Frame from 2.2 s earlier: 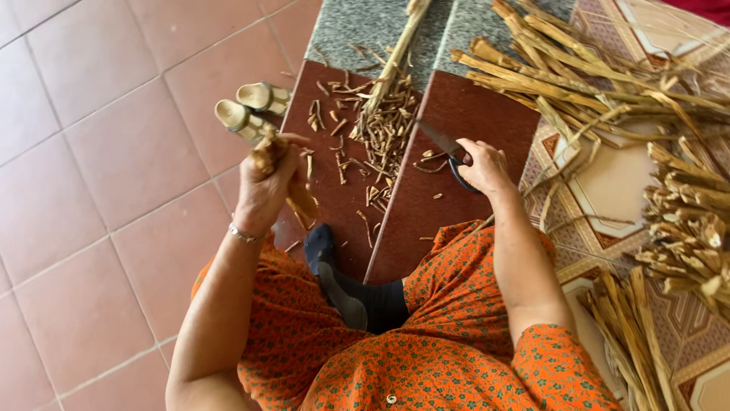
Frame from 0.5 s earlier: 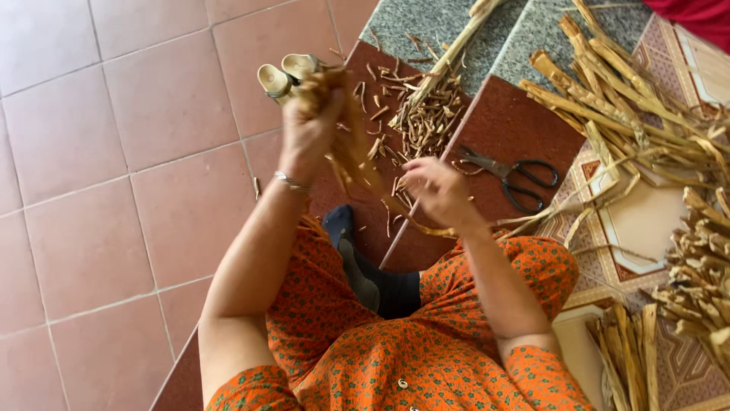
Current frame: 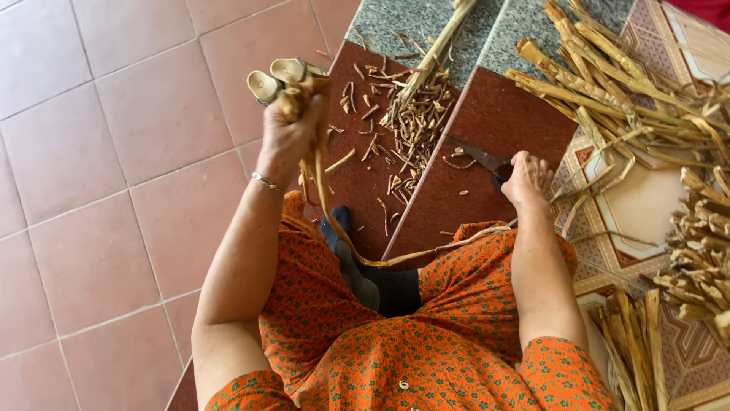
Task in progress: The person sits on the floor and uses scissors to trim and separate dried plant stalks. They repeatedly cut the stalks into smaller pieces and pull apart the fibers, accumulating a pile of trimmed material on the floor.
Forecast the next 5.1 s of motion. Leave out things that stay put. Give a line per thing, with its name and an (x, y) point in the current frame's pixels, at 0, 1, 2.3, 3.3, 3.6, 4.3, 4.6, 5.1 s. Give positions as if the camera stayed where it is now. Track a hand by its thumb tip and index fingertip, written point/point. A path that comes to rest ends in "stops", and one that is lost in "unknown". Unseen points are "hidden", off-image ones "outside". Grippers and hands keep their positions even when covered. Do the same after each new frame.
black-handled scissors: (496, 167) (391, 168) (485, 152) (456, 162) stops
small bunch of dried stalks: (310, 137) (342, 152) (315, 144) (339, 144) (332, 129) (280, 125) (269, 126) (267, 137)
long thick dried stalk: hidden hidden hidden (491, 110) (389, 129) (354, 128) (331, 114) (315, 133)
left hand: (322, 99)/(324, 101) (364, 116)/(368, 117) (319, 92)/(323, 105) (366, 136)/(361, 118) (348, 102)/(350, 86) (256, 77)/(259, 73) (204, 68)/(211, 65) (211, 69)/(220, 66)
right hand: (508, 183)/(517, 161) (395, 186)/(399, 145) (476, 173)/(487, 145) (480, 116)/(500, 114) (377, 120)/(383, 108) (291, 235)/(293, 201) (444, 161)/(445, 146) (514, 176)/(518, 175)

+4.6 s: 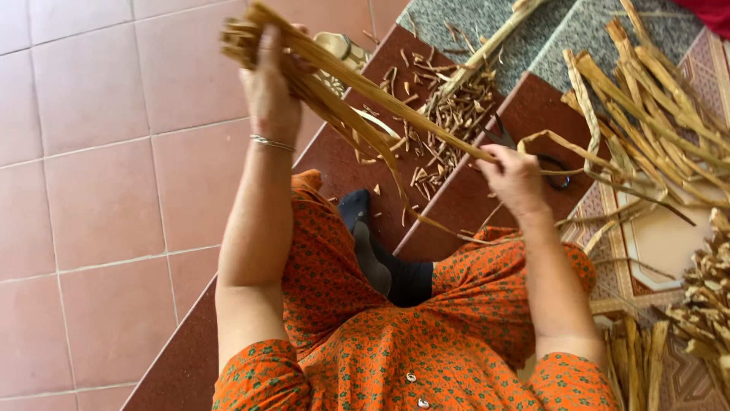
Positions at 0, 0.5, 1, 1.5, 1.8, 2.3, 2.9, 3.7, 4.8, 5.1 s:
black-handled scissors: (527, 160) (527, 160) (514, 145) (523, 151) (525, 154) (539, 144) (443, 172) (456, 163) (511, 170) (520, 208)
small bunch of dried stalks: (319, 100) (316, 112) (222, 90) (209, 100) (201, 96) (196, 100) (189, 97) (194, 98) (284, 111) (343, 124)
long thick dried stalk: (382, 98) (363, 115) (284, 66) (271, 71) (261, 56) (258, 56) (257, 54) (260, 62) (318, 85) (382, 114)
left hand: (268, 30)/(274, 28) (274, 32)/(281, 31) (135, 45)/(151, 41) (99, 65)/(112, 56) (87, 74)/(94, 63) (90, 76)/(97, 66) (74, 74)/(87, 62) (81, 77)/(95, 66) (259, 52)/(258, 46) (371, 91)/(373, 83)
right hand: (482, 163)/(486, 149) (546, 190)/(550, 190) (511, 183)/(521, 164) (514, 180)/(529, 164) (514, 189)/(529, 169) (523, 168)/(524, 159) (448, 173)/(418, 185) (464, 166)/(431, 173) (493, 180)/(514, 171) (439, 158)/(446, 142)

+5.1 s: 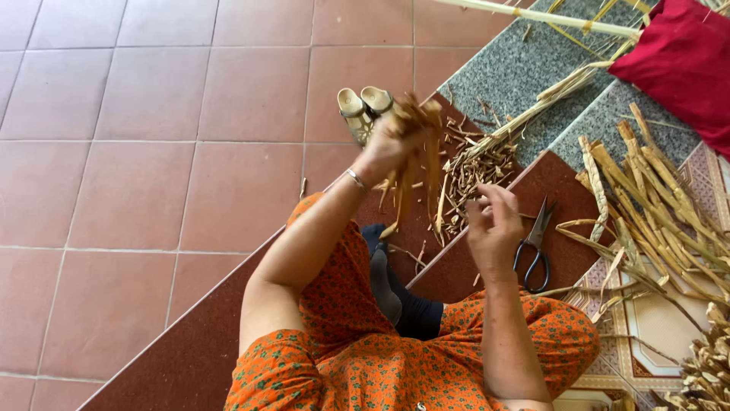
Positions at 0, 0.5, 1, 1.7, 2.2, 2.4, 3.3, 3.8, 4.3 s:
small bunch of dried stalks: (405, 154) (445, 235) (604, 315) (656, 357) stops
long thick dried stalk: (433, 154) (644, 227) (638, 259) (630, 300) (513, 190) (499, 210) (499, 227) (511, 231) (502, 229)
left hand: (428, 133)/(431, 127) (497, 261)/(527, 242) (668, 347)/(686, 318) (577, 308)/(610, 301) (492, 199)/(492, 188) (484, 208)/(482, 205) (478, 225)/(479, 231) (486, 227)/(496, 217) (476, 233)/(477, 231)
right hand: (473, 204)/(482, 191) (691, 251)/(689, 241) unknown

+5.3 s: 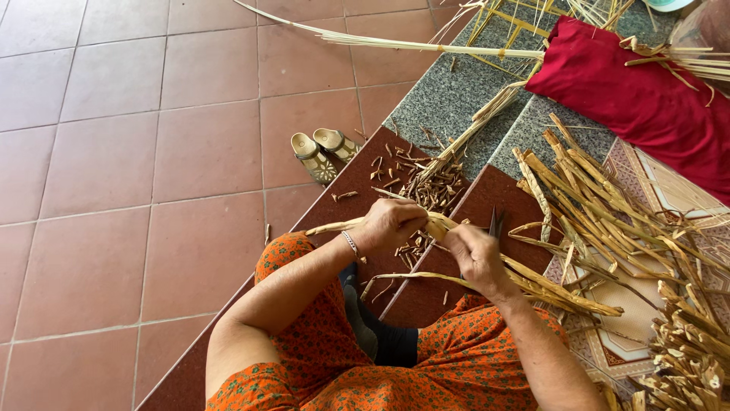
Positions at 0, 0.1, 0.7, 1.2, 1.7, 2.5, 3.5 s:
long thick dried stalk: (433, 226) (431, 231) (432, 221) (429, 218) (427, 216) (449, 219) (467, 226)
left hand: (425, 224)/(427, 220) (425, 222)/(428, 217) (430, 225)/(434, 215) (429, 224)/(432, 213) (426, 218)/(428, 211) (437, 215)/(437, 216) (436, 225)/(436, 221)
right hand: (448, 239)/(446, 240) (444, 242)/(437, 246) (430, 242)/(436, 235) (427, 235)/(433, 206) (425, 222)/(429, 204) (453, 219)/(457, 206) (589, 225)/(605, 214)

